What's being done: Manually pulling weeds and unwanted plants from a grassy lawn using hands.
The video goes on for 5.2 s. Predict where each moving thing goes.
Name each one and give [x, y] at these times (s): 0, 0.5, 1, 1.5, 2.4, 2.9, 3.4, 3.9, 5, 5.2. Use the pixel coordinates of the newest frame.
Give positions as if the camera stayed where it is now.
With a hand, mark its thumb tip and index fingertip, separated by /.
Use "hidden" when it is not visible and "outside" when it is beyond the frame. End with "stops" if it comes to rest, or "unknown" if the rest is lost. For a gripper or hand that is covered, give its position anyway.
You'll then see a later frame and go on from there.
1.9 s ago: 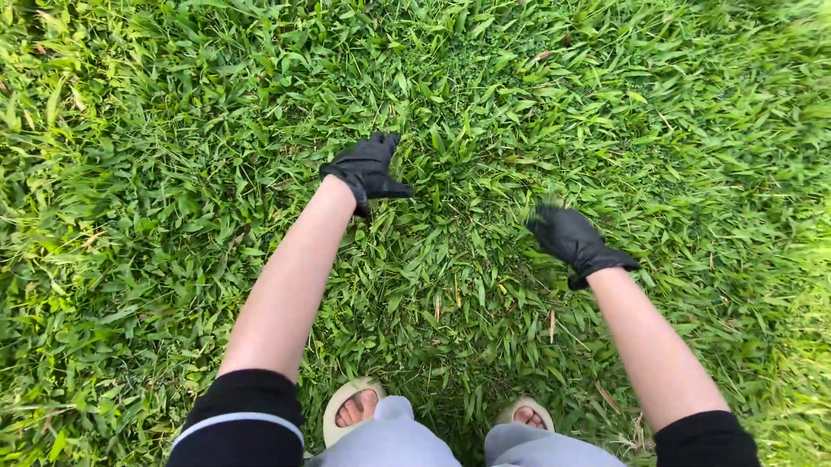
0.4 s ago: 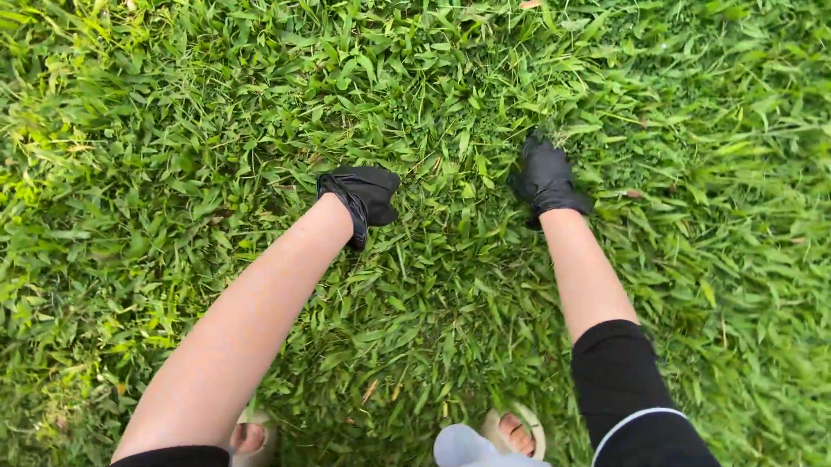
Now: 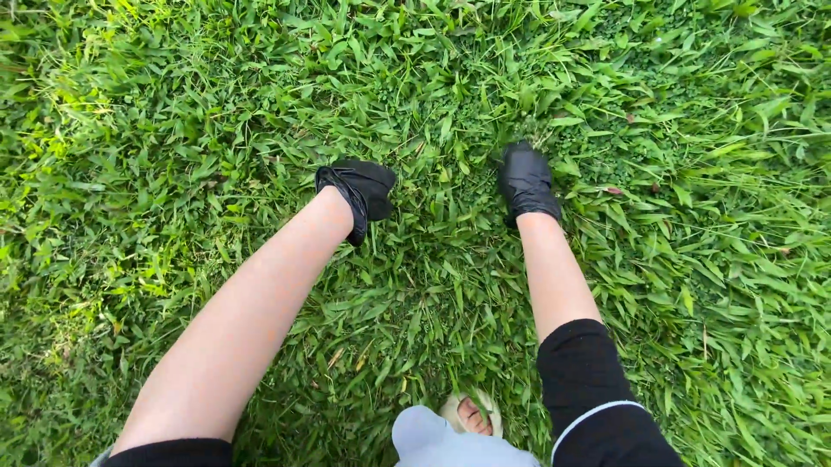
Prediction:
handful of green grass and weeds: [538, 140] [558, 196] [681, 226] hidden hidden [596, 205] [510, 159] [507, 219] [607, 152] [601, 154]
left hand: [385, 206]/[381, 186] [439, 198]/[429, 186] [496, 221]/[476, 180] [471, 177]/[470, 173] [469, 214]/[463, 197] [469, 200]/[462, 196] [468, 203]/[458, 185] [480, 213]/[458, 181] [473, 149]/[458, 141] [466, 150]/[454, 146]
right hand: [510, 162]/[506, 154] [540, 224]/[547, 219] [634, 265]/[646, 246] [550, 176]/[555, 175] [590, 280]/[599, 287] [536, 214]/[549, 207] [491, 194]/[477, 175] [508, 249]/[500, 225] [585, 168]/[588, 170] [582, 170]/[586, 172]

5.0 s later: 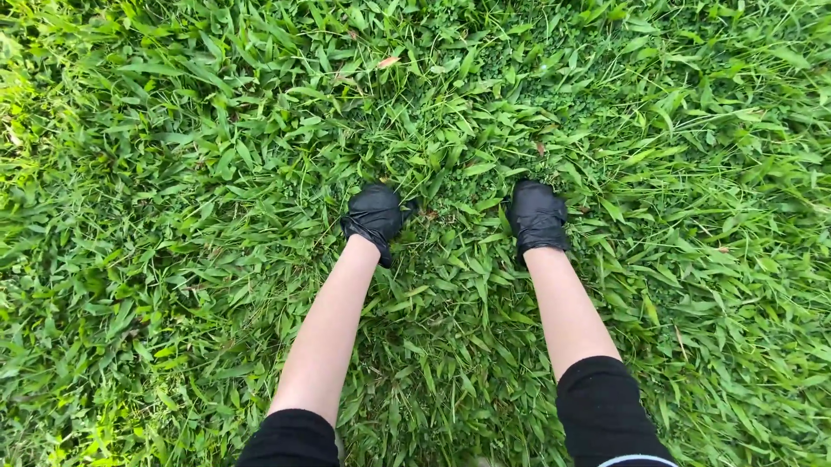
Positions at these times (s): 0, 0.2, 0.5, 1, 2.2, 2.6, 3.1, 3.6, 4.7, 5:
handful of green grass and weeds: [535, 178] [530, 179] [533, 182] [521, 212] [470, 176] [508, 229] [523, 239] [546, 237] [592, 186] [553, 120]
left hand: [405, 210]/[388, 205] [399, 214]/[385, 212] [398, 249]/[389, 248] [366, 271]/[351, 276] [408, 178]/[405, 175] [400, 209]/[391, 202] [325, 249]/[340, 223] [439, 180]/[416, 167] [402, 184]/[385, 188] [397, 178]/[374, 175]
right hand: [519, 199]/[522, 199] [517, 200]/[522, 199] [517, 197]/[521, 196] [500, 230]/[509, 227] [455, 197]/[459, 194] [490, 258]/[495, 260] [508, 278]/[517, 268] [488, 285]/[520, 218] [544, 227]/[561, 213] [525, 168]/[537, 147]

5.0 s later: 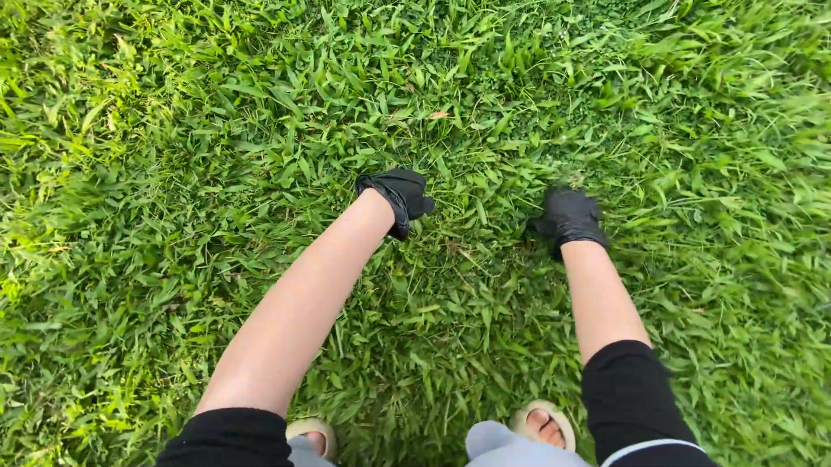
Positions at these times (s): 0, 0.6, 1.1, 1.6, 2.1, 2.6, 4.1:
handful of green grass and weeds: [569, 180] [542, 239] [634, 160] [583, 179] [590, 251] [555, 207] [557, 225]
left hand: [433, 207]/[412, 200] [459, 193]/[445, 185] [519, 197]/[513, 156] [497, 211]/[493, 198] [473, 243]/[470, 239] [463, 231]/[455, 232] [442, 203]/[429, 217]
right hand: [539, 216]/[552, 200] [536, 255]/[536, 255] [582, 200]/[610, 187] [564, 193]/[575, 196] [584, 263]/[595, 262] [541, 234]/[546, 227] [541, 240]/[547, 248]

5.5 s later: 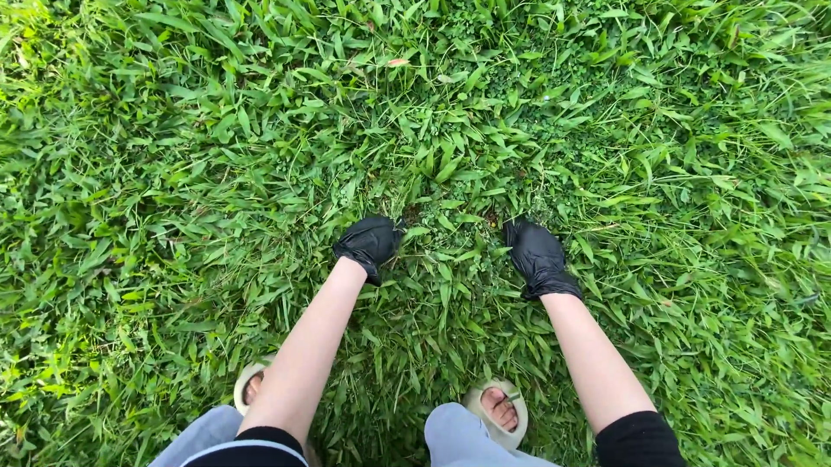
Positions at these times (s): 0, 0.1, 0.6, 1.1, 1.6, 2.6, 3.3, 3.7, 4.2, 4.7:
handful of green grass and weeds: [532, 215] [531, 216] [534, 215] [542, 240] [581, 208] [699, 164] [549, 150] [665, 173] [559, 65] [561, 101]
weed clump with pale roots: [403, 215] [401, 213] [412, 190] [423, 260] [461, 251] [495, 166] stops
left hand: [396, 236]/[388, 237] [402, 248]/[392, 249] [428, 213]/[396, 221] [413, 261]/[408, 259] [444, 273]/[427, 274] [476, 205]/[461, 153] [473, 198]/[466, 185] [474, 195]/[469, 183] [482, 198]/[476, 196] [479, 196]/[478, 199]
right hand: [507, 228]/[516, 235] [505, 227]/[514, 234] [501, 225]/[513, 236] [512, 254]/[520, 259] [522, 231]/[548, 230] [609, 200]/[647, 174] [529, 171]/[530, 173] [625, 193]/[620, 204] [531, 79]/[556, 82] [540, 124]/[546, 128]

